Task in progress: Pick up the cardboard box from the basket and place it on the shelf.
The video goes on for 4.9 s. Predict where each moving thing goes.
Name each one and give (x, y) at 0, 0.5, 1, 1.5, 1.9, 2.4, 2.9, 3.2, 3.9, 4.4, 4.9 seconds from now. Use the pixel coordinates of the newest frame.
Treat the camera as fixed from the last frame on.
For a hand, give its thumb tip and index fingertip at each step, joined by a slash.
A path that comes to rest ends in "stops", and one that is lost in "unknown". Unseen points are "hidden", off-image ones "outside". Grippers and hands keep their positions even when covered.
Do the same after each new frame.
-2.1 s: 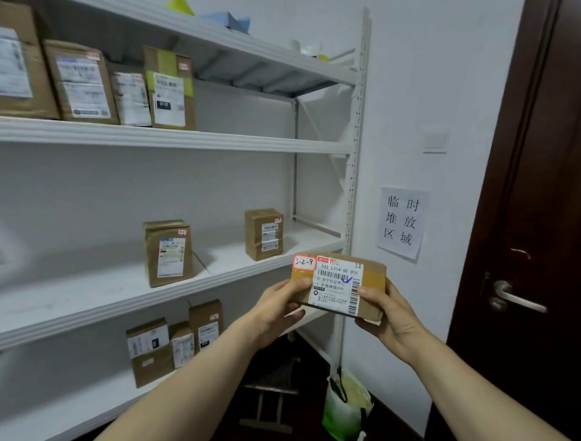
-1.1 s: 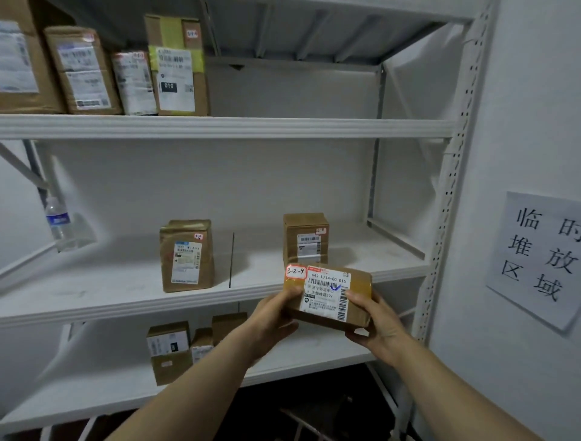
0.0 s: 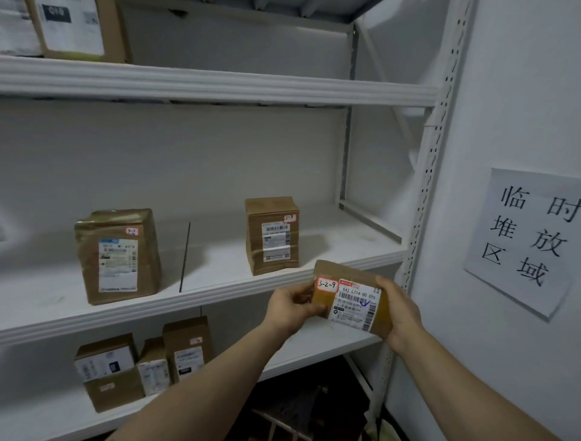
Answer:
small cardboard box with orange tape, marked 3-2-9: (351, 299) (343, 247) (325, 243) stops
left hand: (324, 311)/(319, 285) (277, 269)/(261, 257) (276, 260)/(250, 251) (273, 258)/(257, 252) (268, 268)/(247, 263) (322, 301)/(320, 302) outside unknown
right hand: (373, 277)/(377, 279) (356, 228)/(364, 229) (329, 245)/(335, 221) (325, 241)/(323, 230) (339, 236)/(349, 222) (391, 294)/(401, 298) outside unknown

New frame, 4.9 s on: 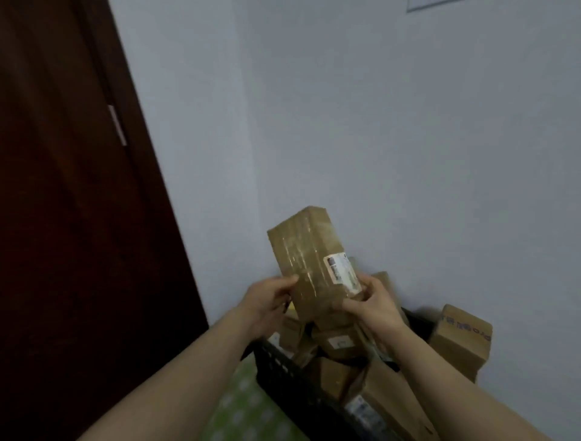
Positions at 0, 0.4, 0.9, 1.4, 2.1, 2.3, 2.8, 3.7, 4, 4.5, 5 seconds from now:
olive-brown box wrapped in clear tape: (313, 262) (158, 332) outside outside hidden hidden hidden hidden hidden hidden hidden
left hand: (298, 278)/(298, 284) (77, 327)/(95, 351) unknown
right hand: (331, 307)/(346, 282) (231, 352)/(202, 309) outside outside unknown

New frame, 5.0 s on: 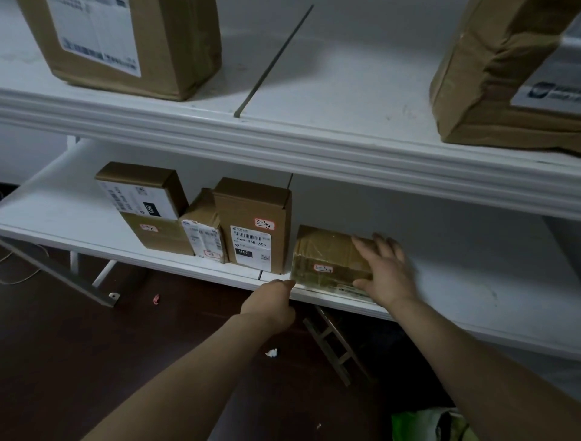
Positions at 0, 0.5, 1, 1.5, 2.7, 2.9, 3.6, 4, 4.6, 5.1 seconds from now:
left hand: (289, 304)/(295, 271) (285, 304)/(291, 271) (391, 428)/(396, 377) unknown
right hand: (354, 277)/(354, 231) (343, 278)/(360, 219) outside/(478, 386) unknown

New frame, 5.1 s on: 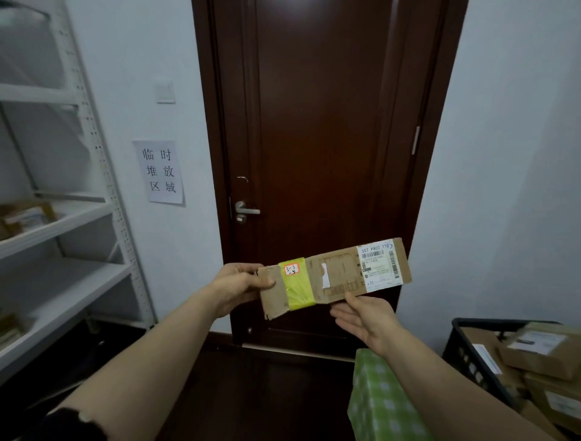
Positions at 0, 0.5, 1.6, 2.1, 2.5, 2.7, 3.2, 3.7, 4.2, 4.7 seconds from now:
long cardboard box with a yellow tape band: (334, 276) (315, 276) (217, 312) (121, 331) (86, 353) (76, 370) (44, 371) (83, 345) (129, 277) (105, 268)
left hand: (275, 284)/(274, 273) (255, 282)/(252, 271) (150, 328)/(146, 312) (27, 347)/(41, 332) outside outside outside outside (68, 297)/(60, 300) (38, 304)/(29, 309)
right hand: (343, 295)/(340, 299) (326, 297)/(321, 300) (220, 287)/(219, 284) (109, 307)/(120, 303) (68, 335)/(82, 337) (53, 354)/(71, 360) (19, 355)/(34, 359) (62, 336)/(74, 336) (115, 278)/(117, 274) (97, 272)/(96, 267)

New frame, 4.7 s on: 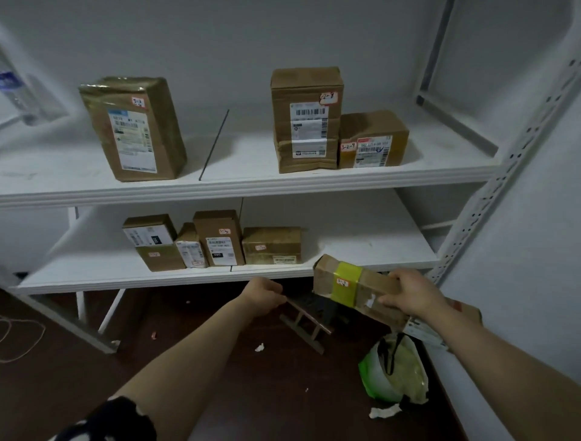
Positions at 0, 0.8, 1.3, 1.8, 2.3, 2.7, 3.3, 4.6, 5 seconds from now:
olive-brown box wrapped in clear tape: (272, 246) (270, 244) (342, 244) (368, 240) stops
long cardboard box with a yellow tape band: (392, 302) (372, 247) (429, 238) (457, 243) (339, 290) (264, 336) (250, 354) (143, 384) (18, 405)
left hand: (284, 299)/(281, 290) (278, 242)/(284, 219) (356, 240)/(362, 218) (373, 246)/(371, 217) (277, 284)/(256, 260) (172, 318)/(176, 320) (133, 349)/(144, 347) (31, 379)/(43, 386) outside
right hand: (377, 300)/(386, 285) (365, 245)/(373, 241) (413, 233)/(429, 233) (440, 238)/(461, 235) (333, 276)/(336, 269) (247, 315)/(244, 314) (227, 320)/(228, 332) (120, 367)/(124, 364) (1, 406)/(19, 379)

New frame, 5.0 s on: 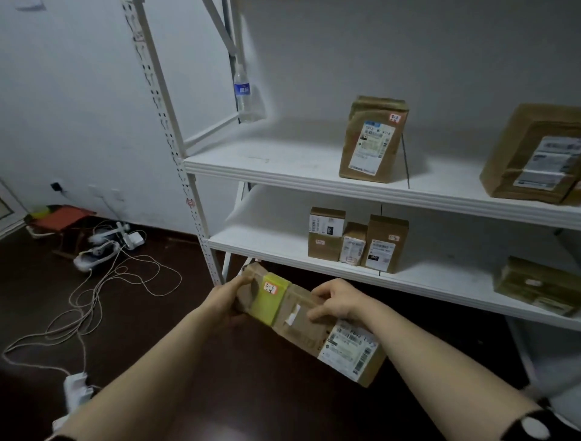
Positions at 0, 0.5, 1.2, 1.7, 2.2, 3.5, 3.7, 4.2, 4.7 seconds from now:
long cardboard box with a yellow tape band: (309, 323) (272, 247) (268, 233) (272, 232) (269, 226) (285, 236) (290, 236) (302, 237) (314, 238)
flat cardboard box with a white label across its upper half: (326, 234) (326, 234) (326, 234) (326, 234) (326, 234) (342, 233) (348, 234) (363, 239) (379, 243)
small narrow cardboard box with a white label: (353, 244) (353, 244) (353, 244) (353, 244) (353, 244) (369, 244) (375, 244) (393, 251) (407, 252)
upright brown box with a white label and red sticker: (385, 244) (385, 244) (385, 244) (385, 244) (385, 244) (398, 240) (404, 242) (424, 247) (433, 244)
left hand: (254, 278)/(250, 288) (230, 231)/(225, 237) (238, 227)/(237, 227) (245, 225)/(243, 227) (266, 235)/(272, 224) (285, 236)/(294, 226) (290, 235)/(299, 226) (301, 236)/(311, 227) (313, 237)/(324, 229)
right hand: (308, 319)/(306, 305) (271, 251)/(270, 236) (272, 232)/(270, 221) (274, 230)/(274, 219) (287, 237)/(287, 229) (322, 238)/(363, 249) (327, 239)/(368, 250) (344, 250)/(380, 260) (353, 255)/(387, 265)

